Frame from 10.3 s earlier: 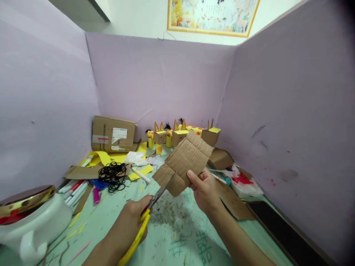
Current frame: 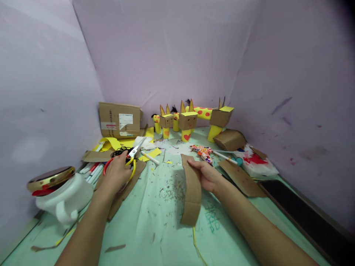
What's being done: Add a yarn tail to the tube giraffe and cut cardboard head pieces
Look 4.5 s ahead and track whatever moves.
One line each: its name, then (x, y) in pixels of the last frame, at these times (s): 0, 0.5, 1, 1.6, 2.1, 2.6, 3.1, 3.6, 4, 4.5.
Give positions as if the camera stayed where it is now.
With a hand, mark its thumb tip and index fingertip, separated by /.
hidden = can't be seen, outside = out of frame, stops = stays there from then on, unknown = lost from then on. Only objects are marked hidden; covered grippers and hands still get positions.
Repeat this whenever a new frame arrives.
red and yellow scissors: (130, 159) (122, 166) stops
cardboard piece with wide shipping label: (192, 188) (177, 183) (171, 186) (181, 176) (190, 181) (191, 185) stops
cardboard strip with narrow label edge: (125, 190) (134, 175) (136, 163) (160, 180) (167, 184) (160, 175) (176, 190) (174, 204) (127, 163) (169, 193)
left hand: (129, 165)/(129, 155) (138, 180)/(134, 177) (132, 168)/(135, 164) (154, 170)/(149, 168) (166, 192)/(164, 180) (157, 183)/(156, 176) (173, 183)/(172, 187) (171, 183)/(167, 183) (143, 168)/(137, 167) (162, 210)/(171, 208)
right hand: (187, 162)/(184, 164) (186, 170)/(180, 160) (184, 179)/(175, 162) (187, 162)/(184, 156) (187, 168)/(184, 166) (186, 164)/(186, 156) (175, 180)/(174, 176) (171, 187)/(169, 183) (182, 164)/(181, 159) (193, 179)/(189, 176)

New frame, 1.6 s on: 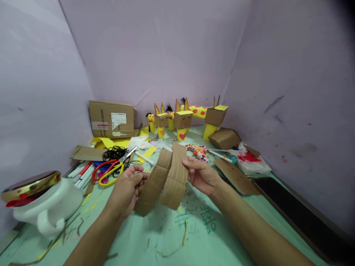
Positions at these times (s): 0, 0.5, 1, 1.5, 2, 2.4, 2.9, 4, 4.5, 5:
cardboard piece with wide shipping label: (176, 177) (186, 181) (187, 185) stops
cardboard strip with narrow label edge: (154, 183) (162, 185) (154, 177) (170, 193) (169, 209) (116, 167) (164, 196) (163, 200) (165, 202) (165, 207)
left hand: (148, 172)/(142, 169) (161, 195)/(159, 181) (151, 186)/(151, 177) (168, 185)/(166, 189) (166, 185)/(162, 185) (135, 170)/(129, 169) (157, 213)/(166, 211) (157, 179)/(160, 179) (153, 195)/(161, 197) (155, 185)/(160, 178)
right hand: (182, 163)/(179, 156) (183, 169)/(179, 166) (182, 165)/(181, 156) (169, 182)/(169, 178) (166, 190)/(163, 185) (177, 165)/(176, 159) (188, 180)/(185, 176) (166, 215)/(167, 219) (170, 219)/(168, 219) (183, 228)/(167, 215)

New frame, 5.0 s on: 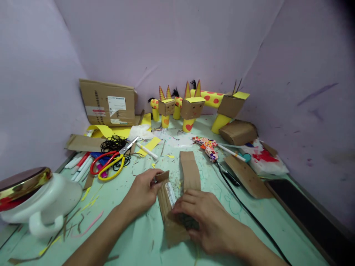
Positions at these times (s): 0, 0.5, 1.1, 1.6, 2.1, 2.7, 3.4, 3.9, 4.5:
cardboard piece with wide shipping label: (190, 174) (193, 179) (193, 176) (176, 179) (168, 179) (167, 180) (169, 186) (166, 186) (164, 185)
left hand: (159, 183)/(164, 174) (158, 183)/(164, 171) (157, 182)/(164, 172) (146, 177)/(149, 156) (146, 194)/(151, 184) (161, 203)/(156, 183) (161, 211)/(156, 190) (159, 212)/(154, 191) (164, 206)/(154, 181)
right hand: (190, 233)/(173, 218) (197, 190)/(192, 182) (195, 178)/(199, 161) (188, 182)/(182, 172) (182, 195)/(179, 178) (183, 193)/(180, 174) (191, 225)/(195, 205) (180, 229)/(187, 207) (174, 205)/(183, 201)

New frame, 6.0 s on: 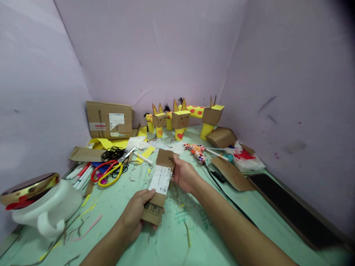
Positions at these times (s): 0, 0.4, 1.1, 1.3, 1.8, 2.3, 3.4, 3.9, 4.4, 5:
cardboard piece with wide shipping label: (160, 184) (162, 185) (163, 188) (150, 179) (144, 176) (152, 185) hidden hidden hidden hidden
cardboard strip with narrow label edge: hidden hidden hidden hidden (169, 177) (164, 184) (169, 185) (168, 185) (166, 195) (166, 199)
left hand: (158, 189)/(159, 197) (160, 189)/(160, 199) (165, 198)/(163, 203) (155, 188)/(156, 186) (146, 182)/(149, 182) (160, 186)/(165, 188) (177, 213)/(172, 198) (177, 213)/(175, 214) (171, 199)/(171, 206) (176, 203)/(170, 206)
right hand: (172, 154)/(163, 157) (164, 160)/(163, 159) (164, 161)/(160, 165) (162, 159)/(157, 165) (167, 157)/(163, 163) (162, 165)/(162, 168) (170, 157)/(163, 162) (170, 155)/(162, 161) (165, 160)/(162, 161) (167, 161)/(162, 164)

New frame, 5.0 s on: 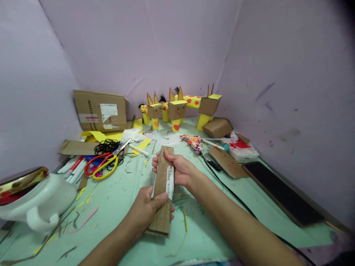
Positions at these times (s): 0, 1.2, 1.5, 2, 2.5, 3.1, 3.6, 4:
cardboard strip with narrow label edge: (163, 188) (167, 185) (170, 182) (169, 184) (166, 184) (158, 176) (160, 174) (159, 177)
left hand: (173, 191)/(167, 194) (174, 197)/(167, 199) (176, 208)/(173, 199) (177, 207)/(173, 198) (174, 204)/(170, 195) (168, 194)/(165, 185) (170, 194)/(168, 188) (165, 181)/(164, 183)
right hand: (163, 151)/(158, 154) (170, 151)/(171, 151) (172, 149)/(172, 148) (172, 149)/(172, 147) (169, 147)/(169, 153) unknown

